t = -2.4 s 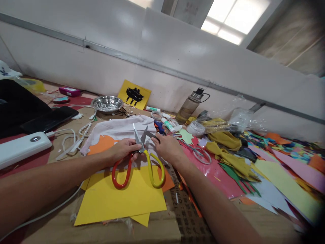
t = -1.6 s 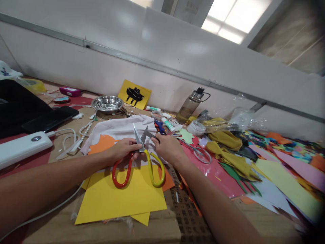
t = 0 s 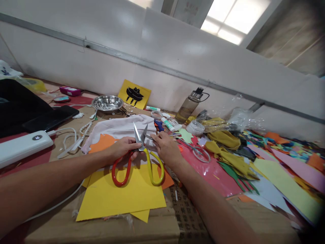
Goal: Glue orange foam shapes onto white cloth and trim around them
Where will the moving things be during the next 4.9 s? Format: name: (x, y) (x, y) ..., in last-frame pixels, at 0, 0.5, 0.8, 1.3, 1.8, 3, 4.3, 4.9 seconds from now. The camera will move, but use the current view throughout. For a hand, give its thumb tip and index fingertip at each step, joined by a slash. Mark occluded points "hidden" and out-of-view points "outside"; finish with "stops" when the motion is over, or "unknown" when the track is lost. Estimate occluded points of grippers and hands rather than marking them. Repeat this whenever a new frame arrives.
flat metal blade tool with red handle: (153, 139) (154, 141) (154, 139) (154, 141) (152, 146) (152, 143) (156, 135) (151, 140)
left hand: (143, 145)/(141, 151) (144, 145)/(142, 151) (144, 145)/(141, 151) (145, 143)/(140, 154) (144, 144)/(141, 154) (140, 146)/(137, 155) (143, 144)/(140, 155) (141, 144)/(136, 157)
right hand: (155, 142)/(150, 136) (155, 142)/(151, 141) (156, 142)/(153, 140) (154, 144)/(154, 146) (151, 149)/(151, 153) (152, 147)/(153, 152) (154, 137)/(152, 132) (150, 143)/(147, 138)

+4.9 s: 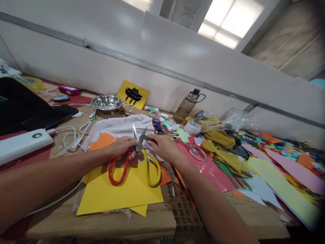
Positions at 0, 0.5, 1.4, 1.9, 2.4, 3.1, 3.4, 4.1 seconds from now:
red and yellow handled scissors: (138, 152) (138, 153) (138, 153) (138, 153) (138, 156) (114, 146) (113, 151) (115, 151)
flat metal blade tool with red handle: (150, 139) (151, 138) (151, 137) (152, 135) (184, 140) (180, 145) (153, 135) (145, 137)
left hand: (140, 142)/(135, 155) (141, 142)/(137, 154) (141, 142)/(137, 154) (142, 143)/(137, 154) (140, 142)/(141, 149) (134, 142)/(121, 146) (137, 148)/(122, 151) (135, 151)/(123, 151)
right hand: (148, 141)/(145, 137) (150, 140)/(147, 136) (151, 140)/(148, 136) (152, 138)/(149, 134) (184, 142)/(181, 142) (175, 145)/(174, 150) (150, 137)/(150, 142) (145, 140)/(145, 145)

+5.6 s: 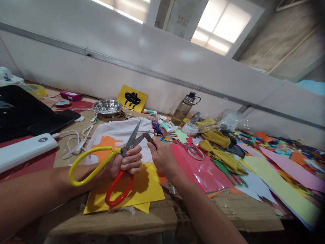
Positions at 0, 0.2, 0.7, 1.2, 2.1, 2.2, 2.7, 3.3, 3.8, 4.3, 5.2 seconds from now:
red and yellow handled scissors: (119, 155) (119, 155) (119, 154) (119, 155) (119, 155) (119, 155) (118, 154) (125, 152) (145, 152) (160, 147) (156, 144)
flat metal blade tool with red handle: (150, 140) (152, 139) (146, 142) (151, 139) (148, 140) (146, 141) (155, 137) (194, 154) (209, 172) stops
white cloth with orange foam shape: (117, 136) (117, 136) (117, 136) (117, 136) (117, 136) (117, 136) (117, 136) (117, 136) (117, 136) (119, 144) (122, 138)
left hand: (138, 157)/(127, 156) (138, 155)/(127, 156) (137, 155)/(127, 155) (138, 154)/(127, 156) (140, 153)/(127, 155) (140, 154)/(127, 155) (139, 154)/(126, 154) (137, 134)/(136, 146) (148, 123)/(148, 139) (113, 130)/(109, 126) (101, 117)/(108, 125)
right hand: (150, 142)/(150, 147) (150, 143)/(150, 148) (146, 145)/(147, 150) (148, 144)/(149, 150) (146, 146)/(146, 151) (145, 146)/(146, 151) (154, 141)/(154, 146) (190, 153)/(188, 150) (140, 159)/(146, 140) (157, 151)/(155, 138) (152, 144)/(150, 135)

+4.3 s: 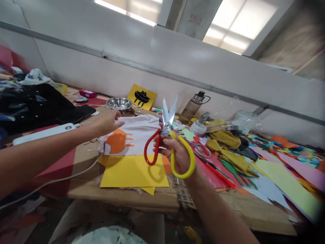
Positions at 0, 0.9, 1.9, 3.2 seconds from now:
red and yellow handled scissors: (167, 137) (163, 136) (169, 130) (168, 132)
white cloth with orange foam shape: (129, 135) (132, 130) (138, 127) (147, 100)
left hand: (125, 123)/(121, 119) (115, 111)/(120, 117) (132, 121)/(137, 118) (150, 97)/(151, 90)
right hand: (164, 139)/(162, 129) (159, 136)/(157, 129) (167, 126)/(164, 121) (166, 127)/(160, 128)

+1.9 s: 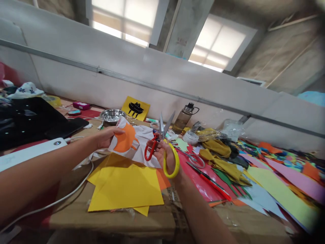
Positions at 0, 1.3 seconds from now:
white cloth with orange foam shape: (132, 141) (140, 113)
left hand: (125, 134)/(131, 131) (143, 111)/(144, 104)
right hand: (160, 139)/(157, 134) (158, 140)/(154, 141)

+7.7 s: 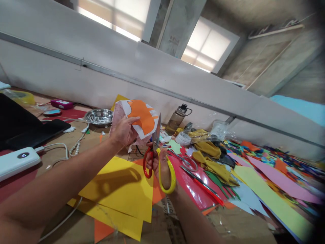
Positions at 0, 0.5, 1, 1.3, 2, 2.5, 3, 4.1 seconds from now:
white cloth with orange foam shape: (138, 119) (137, 119) (138, 121) (138, 121) (139, 121) (140, 122) (141, 123) (143, 125)
left hand: (141, 116)/(141, 107) (141, 116)/(141, 105) (142, 117)/(143, 106) (142, 118)/(143, 108) (142, 118)/(143, 108) (144, 120)/(144, 109) (145, 120)/(146, 111) (146, 122)/(146, 110)

